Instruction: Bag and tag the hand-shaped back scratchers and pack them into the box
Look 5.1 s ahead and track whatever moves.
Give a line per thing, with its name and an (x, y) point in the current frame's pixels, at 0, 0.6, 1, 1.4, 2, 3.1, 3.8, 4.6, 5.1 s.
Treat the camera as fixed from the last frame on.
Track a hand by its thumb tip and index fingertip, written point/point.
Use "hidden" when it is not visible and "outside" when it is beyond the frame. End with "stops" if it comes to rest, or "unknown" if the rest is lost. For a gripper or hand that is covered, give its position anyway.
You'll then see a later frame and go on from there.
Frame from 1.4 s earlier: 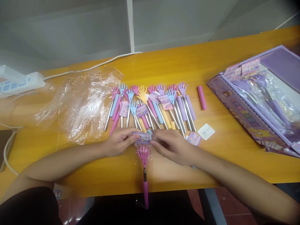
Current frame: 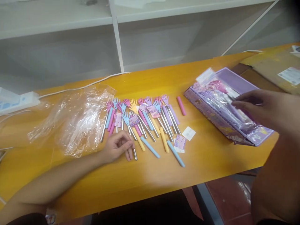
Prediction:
pink back scratcher in a clear bag: (193, 124) (224, 107) (219, 110) stops
blue-headed telescopic back scratcher: (130, 134) (130, 134) (130, 134) (130, 134) (130, 134) (145, 149) (153, 149) (154, 143) (157, 131)
light blue handle sleeve: (150, 148) (150, 148) (150, 148) (150, 148) (150, 148) (150, 148) (150, 148) (141, 154) (139, 143)
left hand: (131, 144)/(130, 145) (133, 147)/(132, 148) (130, 146)/(128, 147) (130, 145)/(127, 147) (131, 143)/(135, 141) (136, 170)/(132, 174) (131, 178)/(130, 175) (138, 171)/(143, 163) (132, 152)/(140, 149)

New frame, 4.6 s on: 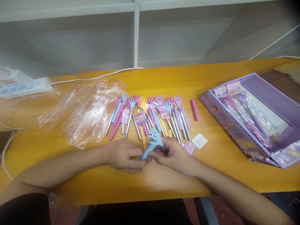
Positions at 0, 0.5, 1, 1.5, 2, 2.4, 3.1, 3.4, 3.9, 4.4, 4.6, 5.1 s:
blue-headed telescopic back scratcher: (162, 145) (167, 133) (183, 122) (188, 118) (190, 121) (191, 123) (168, 134) (164, 137) (160, 140) (161, 145) (161, 145) (160, 142)
light blue handle sleeve: (145, 154) (145, 142) (140, 142) (139, 138) (137, 136) (138, 136) (138, 140) (138, 141) (138, 142) (139, 146) (138, 146) (139, 143)
left hand: (141, 171)/(146, 164) (137, 151)/(146, 149) (138, 146)/(142, 140) (137, 142)/(139, 138) (137, 139)/(138, 136) (136, 140)/(140, 135) (137, 144)/(142, 137) (137, 145)/(144, 137) (139, 147)/(145, 140) (140, 149)/(145, 143) (140, 149)/(144, 143) (139, 146)/(145, 140)
right hand: (148, 156)/(149, 156) (158, 132)/(154, 136) (185, 111)/(178, 125) (195, 107)/(183, 118) (194, 114)/(182, 122) (193, 115)/(177, 124) (167, 132)/(152, 135) (162, 136)/(147, 138) (156, 140)/(141, 136) (151, 146)/(139, 144) (151, 146)/(139, 146) (160, 141)/(148, 141)

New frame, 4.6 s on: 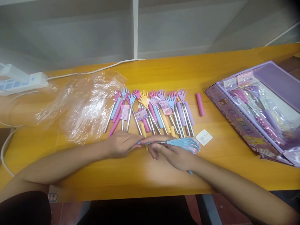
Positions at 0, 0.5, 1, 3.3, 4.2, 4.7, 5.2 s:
blue-headed telescopic back scratcher: (162, 142) (162, 139) (154, 138) (176, 102) (162, 112) (146, 130) (140, 151)
light blue handle sleeve: (138, 143) (139, 140) hidden (72, 110) (94, 122) (106, 137) (126, 151)
left hand: (141, 146)/(145, 140) (139, 144)/(145, 137) (140, 142)/(138, 141) (78, 109)/(72, 106) (100, 123)/(96, 121) (112, 136)/(106, 134) (131, 153)/(128, 149)
right hand: (152, 143)/(139, 144) (161, 138)/(148, 138) (162, 137)/(152, 139) (295, 89)/(283, 91) (227, 99)/(218, 99) (179, 123)/(173, 117) (155, 158)/(147, 147)

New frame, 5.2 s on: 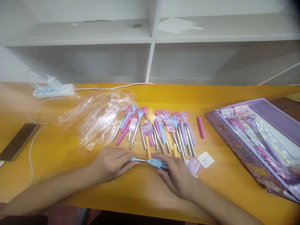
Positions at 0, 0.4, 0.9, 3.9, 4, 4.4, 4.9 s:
blue-headed telescopic back scratcher: (144, 161) (146, 157) (144, 156) (192, 122) (184, 120) (169, 124) (159, 134)
left hand: (136, 162)/(134, 158) (133, 159)/(139, 154) (132, 157)/(133, 156) (100, 118)/(104, 117) (101, 118)/(105, 117) (109, 124)/(113, 123) (118, 136)/(124, 134)
right hand: (158, 170)/(152, 158) (162, 158)/(155, 153) (160, 160)/(152, 156) unknown

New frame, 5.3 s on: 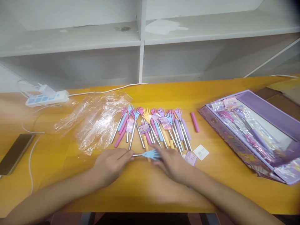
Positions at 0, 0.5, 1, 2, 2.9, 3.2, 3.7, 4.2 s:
blue-headed telescopic back scratcher: (140, 155) (142, 157) (142, 159) (151, 138) (159, 116) (167, 112) (169, 110) (167, 114)
left hand: (129, 157)/(131, 154) (133, 160)/(136, 156) (133, 163)/(136, 158) (123, 144)/(125, 141) (98, 120)/(102, 118) (91, 113)/(93, 112) (92, 114)/(92, 113) (96, 119)/(97, 117)
right hand: (155, 157)/(151, 147) (159, 157)/(152, 149) (157, 159)/(160, 164) (182, 135)/(188, 144) unknown

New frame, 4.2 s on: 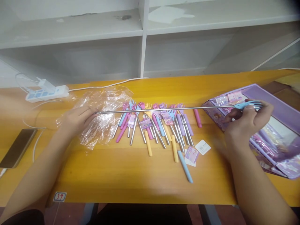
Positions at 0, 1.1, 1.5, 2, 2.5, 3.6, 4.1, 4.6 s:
blue-headed telescopic back scratcher: (170, 109) (154, 119) (150, 139) (140, 156) (142, 146) (184, 105) (194, 106) (177, 111)
left hand: (98, 114)/(98, 112) (110, 125)/(113, 123) (122, 144)/(126, 140) (132, 156)/(134, 154) (129, 148)/(130, 145) (99, 111)/(102, 111) (101, 112)/(104, 113) (110, 122)/(111, 120)
right hand: (243, 109)/(250, 106) (205, 115)/(197, 109) (176, 140)/(171, 126) (159, 163)/(154, 149) (163, 145)/(169, 152) unknown

